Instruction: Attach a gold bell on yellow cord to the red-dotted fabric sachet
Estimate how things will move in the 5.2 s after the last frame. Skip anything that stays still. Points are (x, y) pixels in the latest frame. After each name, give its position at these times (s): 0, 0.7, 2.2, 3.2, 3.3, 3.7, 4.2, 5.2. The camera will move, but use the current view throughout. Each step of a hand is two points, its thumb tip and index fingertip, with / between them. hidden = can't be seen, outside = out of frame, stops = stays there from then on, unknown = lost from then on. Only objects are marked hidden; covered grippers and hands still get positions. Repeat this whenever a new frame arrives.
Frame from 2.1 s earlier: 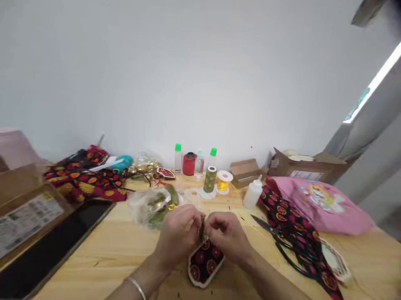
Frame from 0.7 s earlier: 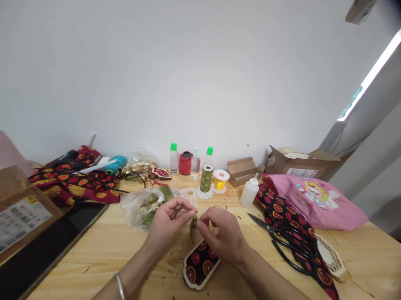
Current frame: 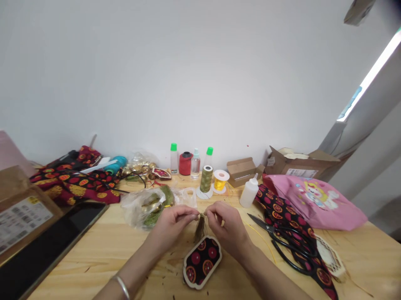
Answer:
left hand: (196, 215)/(200, 217) (198, 217)/(199, 220) (204, 225)/(206, 224) (205, 232)/(206, 234) (204, 231)/(206, 233) (204, 222)/(202, 223) (202, 225)/(200, 227) (197, 218)/(194, 216)
right hand: (210, 213)/(208, 222) (206, 215)/(211, 222) (204, 220)/(206, 224) (203, 223)/(205, 227) (204, 222)/(204, 227) (210, 209)/(207, 214) (203, 217)/(199, 219) (202, 224)/(197, 215)

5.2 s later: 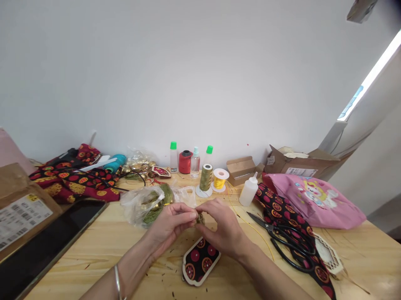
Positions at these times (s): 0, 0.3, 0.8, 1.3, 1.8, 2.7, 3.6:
green thread tassel: (200, 221) (200, 228) (199, 236) (195, 231) (199, 227) stops
left hand: (196, 216)/(193, 214) (199, 212)/(197, 212) (198, 218)/(193, 215) (197, 213)/(194, 211) (197, 210)/(193, 207) (191, 209)/(192, 211) (193, 205)/(189, 197)
right hand: (202, 222)/(196, 213) (203, 217)/(201, 222) (199, 223)/(197, 227) (199, 222)/(196, 224) (205, 216)/(201, 209) (208, 222)/(201, 229) (204, 216)/(202, 220)

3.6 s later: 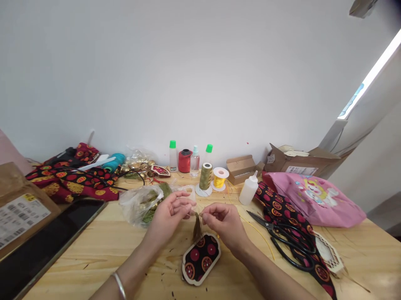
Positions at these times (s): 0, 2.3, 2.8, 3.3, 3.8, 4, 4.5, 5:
green thread tassel: (197, 227) (190, 219) (191, 217) (189, 222) (189, 225) (188, 227) (190, 227) (191, 223)
black scissors: (282, 239) hidden hidden (203, 232) (200, 226) (198, 224) (199, 225) (237, 248)
left hand: (193, 204)/(189, 196) (187, 209)/(187, 205) (189, 210)/(187, 206) (190, 211)/(190, 211) (191, 210)/(193, 211) (192, 210)/(194, 211) (193, 211)/(195, 213) (191, 210)/(192, 211)

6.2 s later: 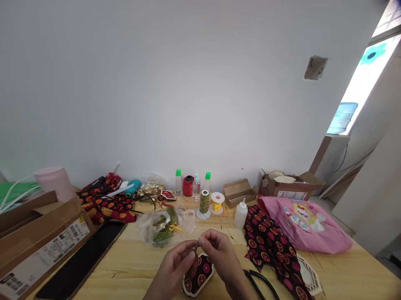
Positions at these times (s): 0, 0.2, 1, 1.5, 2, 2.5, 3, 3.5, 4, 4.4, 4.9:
green thread tassel: (194, 262) (192, 245) (186, 237) (191, 247) (185, 247) (179, 246) (174, 246) stops
left hand: (196, 250)/(201, 245) (196, 252)/(203, 256) (189, 239)/(193, 252) (192, 243)/(193, 258) (180, 226)/(184, 239) (193, 237)/(197, 232) (155, 225)/(157, 224) (157, 229)/(155, 233) (156, 218)/(156, 220) (162, 231)/(165, 223) (164, 226)/(162, 224)
right hand: (199, 236)/(201, 246) (198, 227)/(201, 236) (186, 224)/(189, 235) (189, 238)/(189, 231) (202, 270)/(202, 251) (220, 252)/(214, 246) (219, 254)/(213, 248) (216, 251)/(210, 246) (177, 240)/(171, 234) (189, 237)/(183, 240) (183, 239)/(177, 244)

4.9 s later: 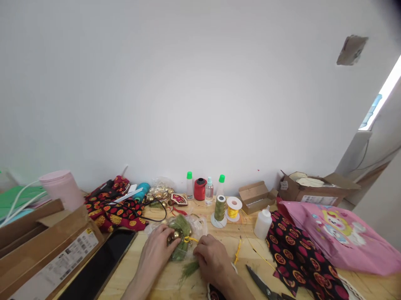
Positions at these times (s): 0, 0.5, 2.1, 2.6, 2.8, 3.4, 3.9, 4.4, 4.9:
gold bell: (174, 236) (164, 228) (182, 229) (181, 227) (182, 231) (187, 236) (184, 231) stops
yellow cord: (259, 253) (259, 253) (259, 253) (259, 253) (259, 253) (262, 241) (261, 224) (259, 220) (259, 191)
left hand: (177, 236)/(175, 233) (167, 233)/(165, 224) (183, 232)/(181, 226) (182, 232)/(180, 225) (184, 235)/(182, 227) (188, 242)/(187, 232) (185, 236)/(184, 228) stops

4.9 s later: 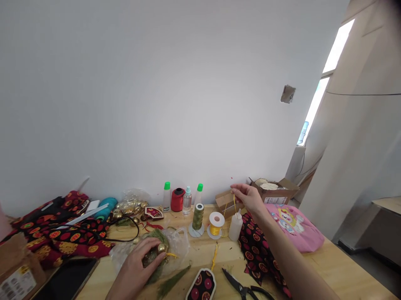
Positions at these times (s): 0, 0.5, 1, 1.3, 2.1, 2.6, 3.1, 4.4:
gold bell: (161, 247) (162, 248) (172, 250) (187, 242) (189, 252) (190, 258) (190, 257) hidden
yellow cord: (234, 197) (230, 188) (209, 231) (212, 228) (193, 254) (190, 251) (203, 240) (195, 250)
left hand: (163, 252)/(161, 244) (163, 253)/(161, 243) (175, 253)/(176, 248) (189, 241)/(192, 243) (194, 249)/(200, 250) (193, 247)/(196, 243) (198, 259)/(194, 252) (192, 249)/(193, 263)
right hand: (233, 188)/(232, 187) (232, 184)/(230, 178) (212, 230)/(205, 233) (217, 231)/(209, 229) (204, 259)/(203, 269) (198, 256)/(190, 255) (206, 241)/(203, 241) (200, 251)/(195, 254)

